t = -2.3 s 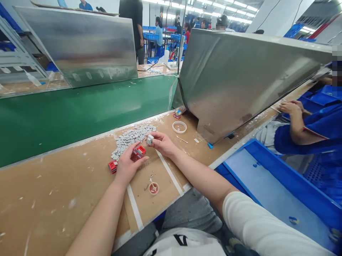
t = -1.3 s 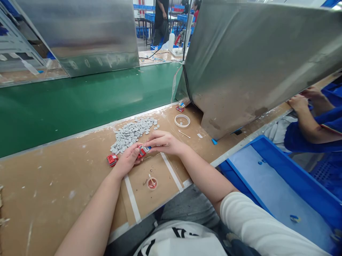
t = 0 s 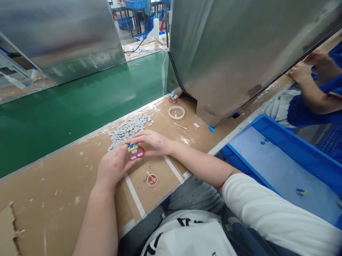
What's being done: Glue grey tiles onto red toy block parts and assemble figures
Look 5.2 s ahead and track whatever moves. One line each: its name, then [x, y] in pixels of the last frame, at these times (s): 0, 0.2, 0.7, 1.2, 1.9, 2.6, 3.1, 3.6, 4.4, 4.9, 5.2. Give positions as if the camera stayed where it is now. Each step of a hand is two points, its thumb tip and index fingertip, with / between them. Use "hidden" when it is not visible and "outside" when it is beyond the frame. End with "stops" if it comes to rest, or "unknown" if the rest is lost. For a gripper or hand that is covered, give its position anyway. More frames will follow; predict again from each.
red toy block body: [137, 154] [138, 160] [143, 172] [142, 172] [137, 162] outside outside outside outside outside outside
grey, blue and yellow toy head piece: [133, 148] [134, 153] [140, 164] [139, 164] [136, 155] [65, 249] hidden hidden hidden hidden hidden
left hand: [137, 156]/[130, 145] [141, 162]/[131, 154] [149, 172]/[136, 169] [148, 171]/[134, 168] [146, 162]/[139, 147] [95, 249]/[74, 232] outside outside outside outside outside
right hand: [137, 155]/[128, 144] [137, 162]/[137, 149] [141, 174]/[146, 161] [141, 175]/[147, 161] [135, 166]/[140, 153] [141, 154]/[141, 147] outside unknown

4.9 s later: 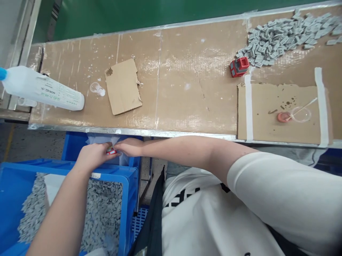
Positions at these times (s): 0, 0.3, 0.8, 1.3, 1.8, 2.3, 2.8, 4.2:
red toy block body: [112, 152] [108, 150] [94, 153] [97, 156] [102, 153] [108, 159] [252, 152] outside
grey, blue and yellow toy head piece: hidden hidden [89, 149] [92, 151] [99, 149] [103, 151] hidden outside
translucent plastic bag: [106, 144] [108, 144] [108, 149] [109, 149] [111, 149] [115, 157] [115, 157] hidden
left hand: [119, 152]/[109, 151] [112, 151]/[101, 151] [104, 151]/[96, 144] [104, 153]/[97, 144] [108, 152]/[103, 144] [120, 156]/[111, 142] [270, 139]/[233, 139] outside
right hand: [120, 152]/[119, 155] [122, 151]/[121, 154] [119, 144]/[113, 142] [118, 144]/[117, 149] [115, 145]/[115, 146] [136, 156]/[133, 153] unknown

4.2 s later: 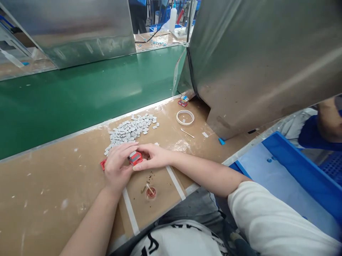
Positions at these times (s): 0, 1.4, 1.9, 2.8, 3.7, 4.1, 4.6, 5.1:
red toy block body: [136, 159] [138, 163] [138, 166] [137, 165] [140, 164] [140, 165] [136, 165] [134, 157]
left hand: [140, 156]/[138, 148] [139, 159]/[142, 153] [144, 166]/[141, 157] [144, 164]/[141, 155] [141, 161]/[144, 158] [142, 160]/[143, 157] [143, 162]/[139, 154] [140, 157]/[133, 140]
right hand: [131, 173]/[135, 161] [133, 173]/[127, 165] [139, 174]/[126, 169] [136, 173]/[128, 168] [136, 174]/[128, 166] [140, 169]/[126, 162] [140, 173]/[124, 162] [134, 158]/[131, 161]

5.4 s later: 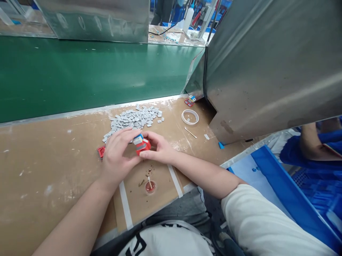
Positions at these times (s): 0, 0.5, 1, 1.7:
red toy block body: [143, 147] [146, 145] [138, 151] [141, 168]
grey, blue and yellow toy head piece: [138, 139] [142, 137] [135, 143] [141, 158]
left hand: [144, 147]/[142, 133] [144, 148]/[143, 133] [144, 150]/[131, 144] [149, 175]/[133, 161]
right hand: [137, 157]/[135, 141] [133, 158]/[138, 135] [134, 165]/[133, 140] [140, 172]/[147, 157]

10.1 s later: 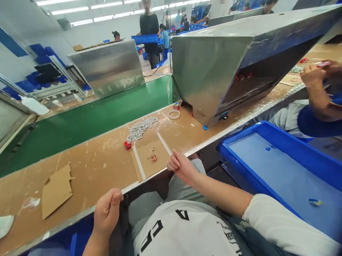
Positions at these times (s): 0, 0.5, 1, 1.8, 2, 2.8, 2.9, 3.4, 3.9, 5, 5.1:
red toy block body: [128, 145] [128, 145] [128, 145] [137, 133] [140, 134] [141, 139] [140, 138] [141, 139] stops
cotton swab glue applicator: [153, 154] [153, 154] hidden hidden hidden [152, 131] [152, 130] [153, 127] [151, 133] [153, 140] [152, 151]
left hand: [121, 193]/[122, 203] [127, 215]/[121, 237] [130, 147]/[129, 141] [141, 130]/[137, 129] [147, 136]/[141, 132] [149, 138]/[144, 136] [149, 138]/[144, 133] [149, 139]/[143, 137] stops
right hand: [172, 152]/[176, 169] [200, 182]/[212, 198] [147, 152]/[157, 150] [149, 150]/[159, 154] [150, 150]/[159, 155] [150, 129]/[156, 133] [151, 127]/[156, 132] [153, 123]/[157, 129] [149, 130]/[154, 135] [149, 135]/[153, 142] [148, 146]/[155, 150]

